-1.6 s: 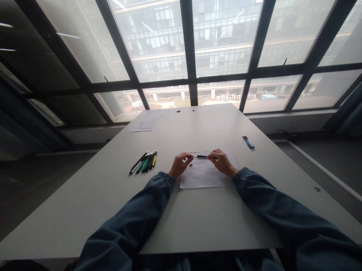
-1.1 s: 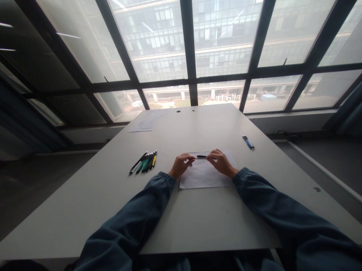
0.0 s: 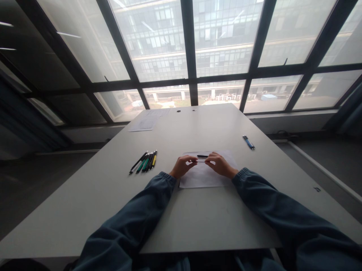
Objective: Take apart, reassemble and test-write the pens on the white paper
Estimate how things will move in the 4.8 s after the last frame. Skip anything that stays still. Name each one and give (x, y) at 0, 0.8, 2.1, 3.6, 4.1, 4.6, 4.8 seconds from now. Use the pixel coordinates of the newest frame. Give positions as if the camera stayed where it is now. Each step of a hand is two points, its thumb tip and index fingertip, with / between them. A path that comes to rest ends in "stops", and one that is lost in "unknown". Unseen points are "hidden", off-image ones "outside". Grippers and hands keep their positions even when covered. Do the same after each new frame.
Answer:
thin pen refill: (200, 162) (199, 156) (196, 154) (196, 156) (196, 157) (198, 159) (200, 160)
left hand: (198, 163)/(198, 159) (195, 166)/(194, 164) (191, 156)/(192, 155) (193, 158)/(195, 156) (194, 159)/(195, 157) (195, 161)/(196, 158) (195, 161)/(196, 160)

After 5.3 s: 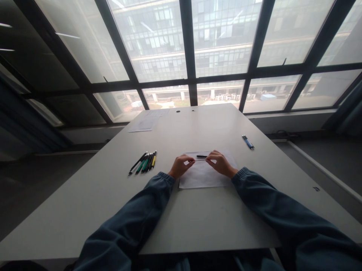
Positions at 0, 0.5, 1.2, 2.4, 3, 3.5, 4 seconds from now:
black pen barrel: (204, 157) (205, 157) (206, 156) (210, 150) (204, 155) (202, 156) (201, 157)
thin pen refill: (199, 160) (194, 152) (193, 151) (192, 151) (194, 156) hidden hidden
left hand: (195, 162)/(195, 162) (189, 155)/(190, 156) (188, 155)/(189, 155) (188, 155)/(188, 155) (192, 157)/(193, 158) stops
right hand: (206, 160)/(206, 163) (212, 154)/(209, 152) (212, 157)/(210, 157) (217, 151)/(214, 151) (212, 155)/(208, 156) (209, 156)/(206, 157) (210, 157)/(205, 157)

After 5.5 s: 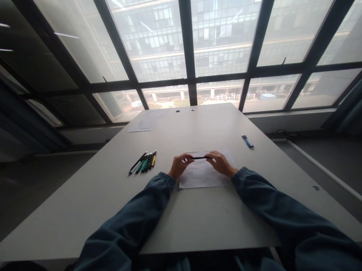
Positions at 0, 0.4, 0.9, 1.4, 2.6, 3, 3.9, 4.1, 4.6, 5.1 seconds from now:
left hand: (195, 159)/(193, 158) (194, 160)/(193, 158) (195, 160)/(193, 157) (193, 157)/(190, 152) (193, 158)/(192, 155) (192, 157)/(191, 150) (191, 155)/(190, 161) (191, 156)/(191, 158) (190, 155)/(190, 154) (192, 156)/(189, 165)

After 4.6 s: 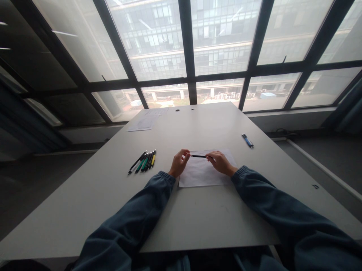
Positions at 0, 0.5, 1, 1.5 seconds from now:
left hand: (190, 154)/(190, 153) (191, 155)/(189, 164) (193, 156)/(193, 160) (191, 154)/(190, 162)

